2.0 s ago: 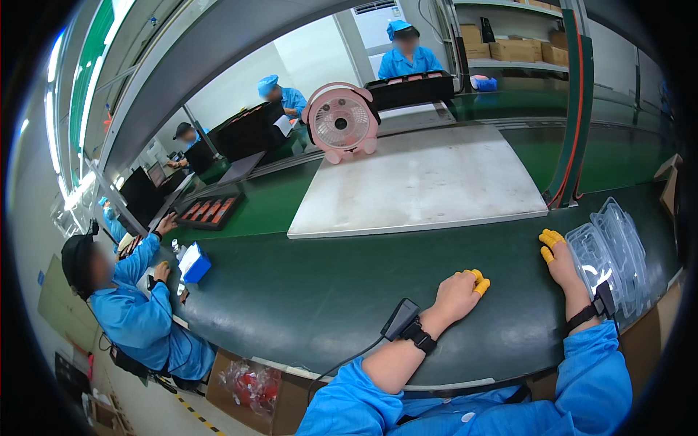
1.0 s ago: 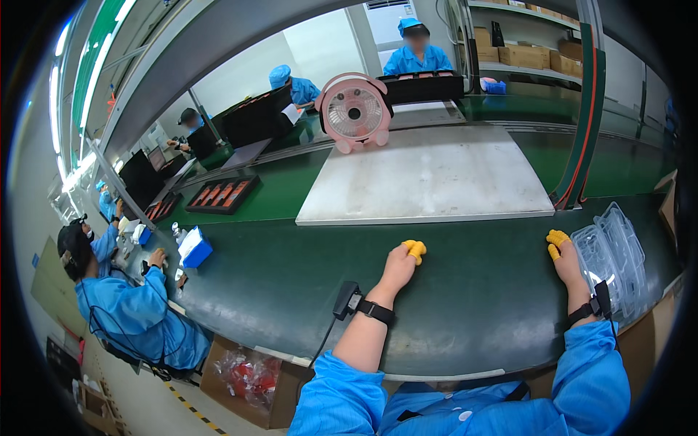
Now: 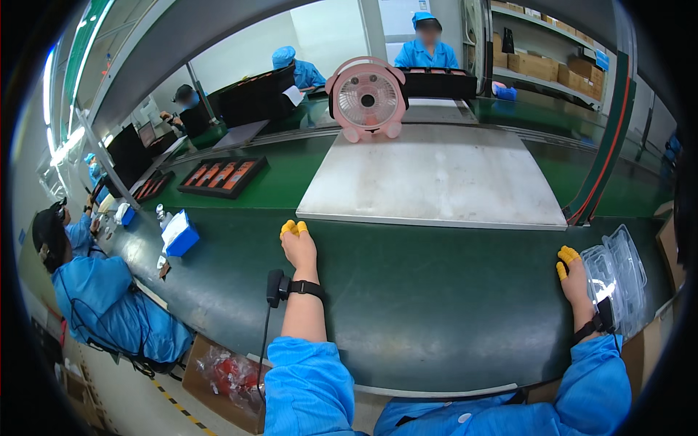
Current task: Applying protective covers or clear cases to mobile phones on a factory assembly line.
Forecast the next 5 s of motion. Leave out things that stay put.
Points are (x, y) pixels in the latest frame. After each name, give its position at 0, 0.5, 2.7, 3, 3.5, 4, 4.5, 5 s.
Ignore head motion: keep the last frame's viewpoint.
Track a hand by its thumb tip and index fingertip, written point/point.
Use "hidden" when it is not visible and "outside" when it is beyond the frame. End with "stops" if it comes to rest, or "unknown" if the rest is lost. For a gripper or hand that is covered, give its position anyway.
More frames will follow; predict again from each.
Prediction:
black foam phone tray: (221, 177) (221, 177) (309, 194) (345, 223) (425, 295) (419, 295) stops
orange smartphone: (239, 174) (239, 174) (346, 198) (411, 240) (560, 295) (547, 295) (595, 285) (628, 312)
orange smartphone: (224, 174) (224, 174) (304, 193) (341, 224) (430, 299) (421, 296) stops
orange smartphone: (209, 174) (209, 174) (281, 183) (309, 208) (381, 289) (359, 290) stops
orange smartphone: (196, 175) (196, 175) (264, 177) (285, 194) (334, 277) (311, 281) stops
clear phone case: hidden hidden (599, 285) (599, 285) (597, 285) (578, 288) (542, 336) (534, 332)
left hand: (298, 225)/(292, 223) (277, 210)/(270, 205) (312, 242)/(303, 236) (353, 286)/(344, 278) (451, 343)/(432, 335) (442, 324)/(419, 299) (456, 296)/(452, 281) (491, 365)/(497, 311)
right hand: (561, 264)/(561, 253) (565, 267)/(566, 256) (552, 269)/(556, 258) (543, 264)/(547, 252) (573, 286)/(583, 277) (557, 320)/(564, 311) (522, 321)/(520, 298) (539, 351)/(543, 333)

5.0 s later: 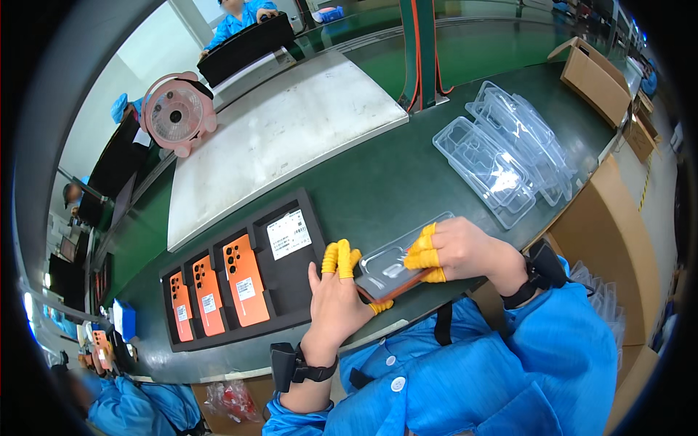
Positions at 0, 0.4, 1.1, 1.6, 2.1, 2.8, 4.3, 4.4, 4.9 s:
orange smartphone: (401, 272) (393, 264) (364, 265) (350, 250) (309, 237) (290, 259) (285, 250) stops
orange smartphone: (245, 280) (245, 280) (245, 280) (245, 280) (245, 280) (245, 280) (240, 270) (227, 272) (281, 260)
clear phone case: (406, 254) (393, 263) (366, 263) (354, 247) (312, 236) (292, 258) (287, 251) (287, 251) hidden
clear phone case: hidden hidden (487, 170) (487, 170) (487, 170) (478, 162) (394, 241) (399, 241) (409, 259)
left hand: (384, 300)/(353, 248) (383, 310)/(328, 250) (352, 285)/(336, 275) (363, 299)/(337, 255) (334, 287)/(335, 279) (318, 303)/(281, 275) (222, 276)/(221, 269) (211, 278)/(212, 269) (264, 275)/(265, 259)
right hand: (422, 274)/(411, 256) (409, 288)/(388, 217) (371, 277)/(369, 221) (360, 269)/(371, 232) (344, 242)/(352, 197) (471, 167)/(481, 141) (398, 190)/(389, 175) (390, 190)/(375, 181) (362, 236)/(351, 204)

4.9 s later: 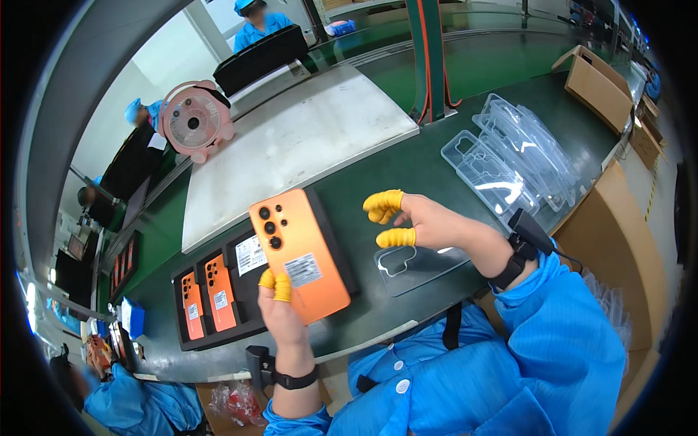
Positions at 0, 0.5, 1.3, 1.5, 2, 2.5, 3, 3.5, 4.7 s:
orange smartphone: (300, 257) (420, 267) (382, 258) (388, 258) (354, 266) (353, 266) (246, 271) (257, 270) (257, 270)
orange smartphone: (220, 292) (220, 292) (220, 292) (220, 292) (220, 292) (220, 292) (220, 292) (213, 280) (404, 256)
clear phone case: (423, 262) (423, 252) (382, 258) (388, 258) (355, 266) (353, 266) (247, 271) (259, 269) hidden
clear phone case: (487, 178) (487, 178) (487, 178) (487, 178) (487, 178) (487, 178) (489, 171) (415, 262) (411, 275)
left hand: (281, 273)/(282, 258) (401, 303)/(378, 248) (369, 283)/(358, 270) (364, 281)/(354, 270) (389, 307)/(373, 267) (358, 289)/(350, 276) (232, 291)/(241, 295) (219, 281)/(198, 282) (395, 304)/(363, 249)
right hand: (379, 238)/(369, 208) (447, 273)/(435, 254) (390, 290)/(399, 214) (392, 261)/(394, 219) (370, 283)/(378, 255) (380, 279)/(387, 238) (483, 182)/(483, 172) (444, 273)/(437, 263) (430, 257)/(428, 241)

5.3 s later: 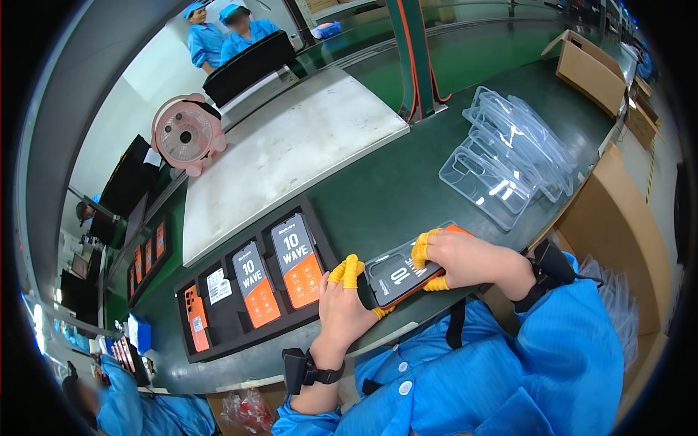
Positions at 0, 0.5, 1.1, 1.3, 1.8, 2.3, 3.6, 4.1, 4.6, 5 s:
orange smartphone: (412, 268) (391, 249) (371, 263) (369, 264) (368, 261) (379, 228) (217, 299) stops
orange smartphone: (196, 318) (196, 318) (196, 318) (196, 318) (196, 318) (196, 318) (193, 316) (195, 318) (338, 270) (399, 303)
clear phone case: (409, 259) (393, 248) (377, 261) (376, 260) (372, 257) (384, 225) (226, 304) hidden hidden hidden
clear phone case: (484, 187) (484, 187) (484, 187) (484, 187) (484, 187) (484, 187) (436, 183) (409, 284) (410, 288) (404, 289)
left hand: (384, 302)/(358, 258) (381, 296)/(330, 256) (368, 281)/(351, 273) (365, 277)/(348, 269) (359, 275)/(344, 265) (392, 275)/(378, 272) (197, 318)/(193, 319) (191, 328)/(194, 327) (367, 295)/(352, 269) (387, 319)/(358, 267)
right hand: (430, 283)/(421, 265) (412, 270)/(390, 211) (389, 271)/(383, 218) (387, 269)/(393, 230) (382, 269)/(393, 232) (377, 237)/(378, 214) (445, 213)/(440, 203) (416, 311)/(410, 305) (363, 260)/(358, 240) (450, 290)/(435, 277)

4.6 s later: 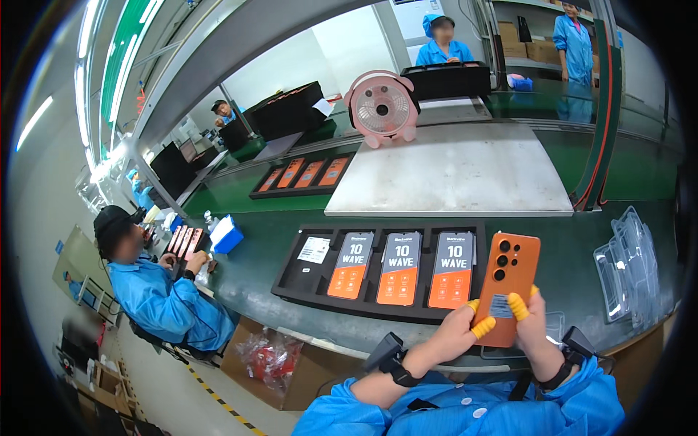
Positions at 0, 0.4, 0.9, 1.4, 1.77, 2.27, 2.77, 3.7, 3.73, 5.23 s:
orange smartphone: (507, 289) (524, 339) (525, 324) (530, 336) (534, 314) (521, 318) (493, 306) (480, 299) (483, 297) (305, 260)
clear phone case: (523, 336) (515, 336) (515, 323) (520, 341) (524, 317) (517, 319) (504, 307) (493, 301) (496, 299) hidden
left hand: (492, 325)/(489, 299) (482, 355)/(496, 299) (477, 352)/(483, 287) (487, 361)/(503, 309) (494, 362)/(495, 284) (497, 336)/(493, 314) (479, 314)/(472, 288) (483, 338)/(488, 324) (483, 338)/(487, 325) (269, 276)/(268, 279)
right hand: (508, 295)/(508, 278) (541, 356)/(539, 339) (519, 350)/(530, 301) (524, 369)/(535, 313) (518, 345)/(549, 284) (516, 336)/(542, 284) (509, 323)/(527, 296) (512, 318)/(520, 296) (513, 318)/(522, 296) (474, 318)/(489, 283)

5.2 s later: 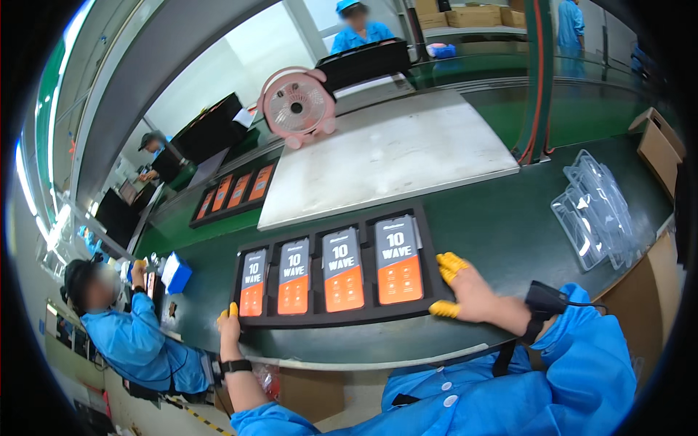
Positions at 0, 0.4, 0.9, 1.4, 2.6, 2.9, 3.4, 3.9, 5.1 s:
black foam phone tray: (330, 270) (344, 237) (403, 172) stops
black foam phone tray: (233, 192) (233, 192) (233, 192) (233, 192) (228, 204) (241, 222) (257, 260) (316, 281) (323, 282)
orange smartphone: (398, 259) (419, 211) (470, 145) stops
orange smartphone: (342, 269) (356, 234) (430, 157) (435, 153) stops
orange smartphone: (293, 277) (295, 252) (385, 170) (391, 167) stops
orange smartphone: (253, 283) (241, 267) (340, 184) (345, 182) stops
clear phone case: hidden hidden hidden hidden hidden hidden (578, 229) (578, 229) (564, 200)
left hand: (225, 308)/(225, 311) (209, 286)/(218, 278) (288, 203)/(285, 208) (242, 225)/(235, 219) (218, 211)/(220, 211) (242, 252)/(243, 256) (270, 306)/(272, 309) (366, 316)/(363, 319) (403, 303)/(396, 275)
right hand: (433, 303)/(441, 263) (464, 243)/(473, 202) (492, 168)/(500, 150) (482, 189)/(481, 177) (482, 187)/(482, 181) (466, 185)/(467, 180) (460, 184)/(461, 179) (455, 259)/(454, 244) (582, 196)/(583, 184)

